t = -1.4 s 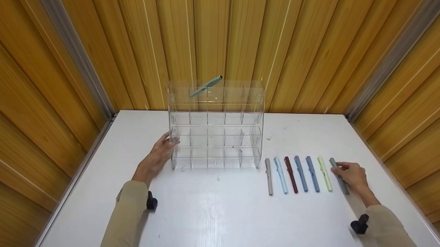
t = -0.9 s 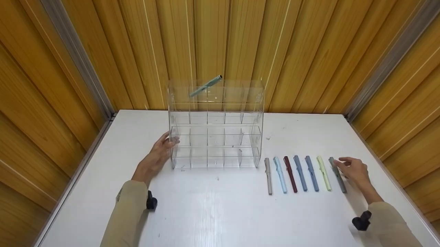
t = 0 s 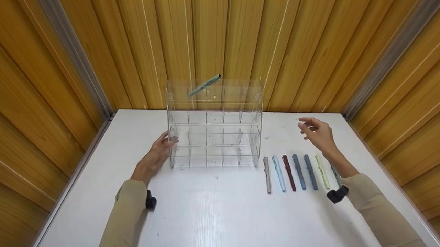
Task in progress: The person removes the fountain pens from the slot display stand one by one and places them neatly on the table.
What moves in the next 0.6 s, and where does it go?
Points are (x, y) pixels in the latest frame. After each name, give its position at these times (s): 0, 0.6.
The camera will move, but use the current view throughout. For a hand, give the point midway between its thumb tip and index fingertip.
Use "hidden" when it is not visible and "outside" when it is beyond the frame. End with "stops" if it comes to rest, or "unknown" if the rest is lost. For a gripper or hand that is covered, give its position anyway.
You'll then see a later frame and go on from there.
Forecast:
right hand: (303, 125) (265, 109)

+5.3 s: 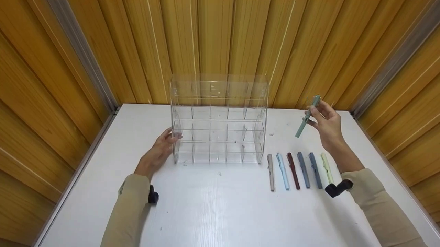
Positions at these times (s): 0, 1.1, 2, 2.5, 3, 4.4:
teal fountain pen: (307, 117) (335, 137) (349, 151) (357, 159) (357, 165) (354, 174)
right hand: (315, 106) (339, 128) (351, 141) (356, 148) (358, 154) (353, 164)

